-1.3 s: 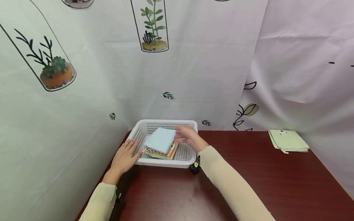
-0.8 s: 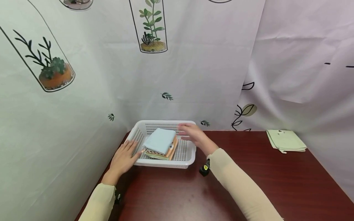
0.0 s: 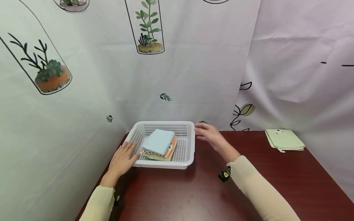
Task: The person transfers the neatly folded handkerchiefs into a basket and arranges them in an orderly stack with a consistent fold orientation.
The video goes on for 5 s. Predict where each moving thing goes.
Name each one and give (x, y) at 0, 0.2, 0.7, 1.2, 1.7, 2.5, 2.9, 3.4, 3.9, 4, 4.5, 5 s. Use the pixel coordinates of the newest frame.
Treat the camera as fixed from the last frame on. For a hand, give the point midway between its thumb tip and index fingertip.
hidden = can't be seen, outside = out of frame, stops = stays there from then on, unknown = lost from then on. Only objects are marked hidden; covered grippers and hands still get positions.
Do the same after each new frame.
right hand: (192, 128) (197, 129) (209, 129) (222, 129) (236, 129) (252, 130) (266, 131) (278, 132) (287, 133) (290, 133) (295, 134) (295, 135)

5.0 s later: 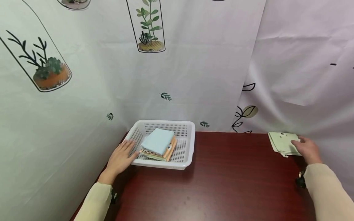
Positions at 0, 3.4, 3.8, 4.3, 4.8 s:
light green folded handkerchief: (287, 144) (272, 144) (266, 146) (256, 146) (250, 146)
right hand: (299, 140) (280, 139) (273, 139) (266, 140) (259, 139)

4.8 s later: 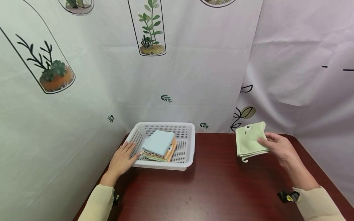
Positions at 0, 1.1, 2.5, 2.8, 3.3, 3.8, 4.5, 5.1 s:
light green folded handkerchief: (252, 140) (235, 136) (213, 131) (209, 130) (200, 129) (194, 129) (185, 127) (177, 127)
right hand: (258, 138) (239, 134) (219, 129) (213, 128) (205, 127) (197, 126) (188, 124) (179, 123)

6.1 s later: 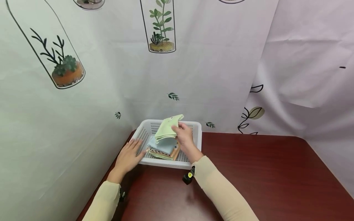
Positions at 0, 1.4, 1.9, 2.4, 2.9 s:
light green folded handkerchief: (168, 128) (162, 136) (163, 137) stops
right hand: (170, 125) (163, 134) (170, 137) (180, 134) (193, 133)

